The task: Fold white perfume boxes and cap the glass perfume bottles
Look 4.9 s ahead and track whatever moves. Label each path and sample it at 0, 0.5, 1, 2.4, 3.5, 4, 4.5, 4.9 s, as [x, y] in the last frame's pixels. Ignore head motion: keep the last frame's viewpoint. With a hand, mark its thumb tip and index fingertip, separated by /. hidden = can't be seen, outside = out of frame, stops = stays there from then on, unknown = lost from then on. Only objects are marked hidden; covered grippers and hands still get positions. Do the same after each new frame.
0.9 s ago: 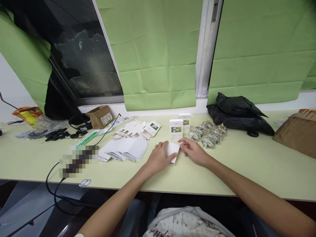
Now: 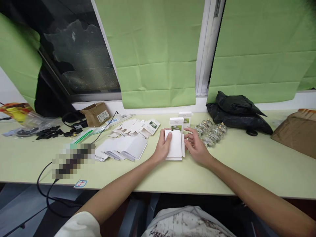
plain white cardboard insert: [174, 145] [174, 145] [178, 138] [181, 141] [187, 132] [196, 127] [196, 133] [198, 129]
white perfume box with green picture: [176, 124] [176, 124] [176, 124] [176, 124] [177, 125] [168, 128] [179, 134] [182, 132]
left hand: [172, 133]/[172, 132] [166, 128]/[175, 131] [176, 136]/[173, 130] [183, 152]/[180, 139] [176, 138]/[177, 132] [163, 132]/[164, 126] [169, 137]/[176, 130] [173, 138]/[174, 130]
right hand: [185, 140]/[185, 130] [178, 160]/[177, 138] [182, 143]/[182, 133] [183, 140]/[182, 135] [190, 133]/[191, 127] [196, 131]/[199, 126] [192, 136]/[192, 133] [194, 131]/[195, 130]

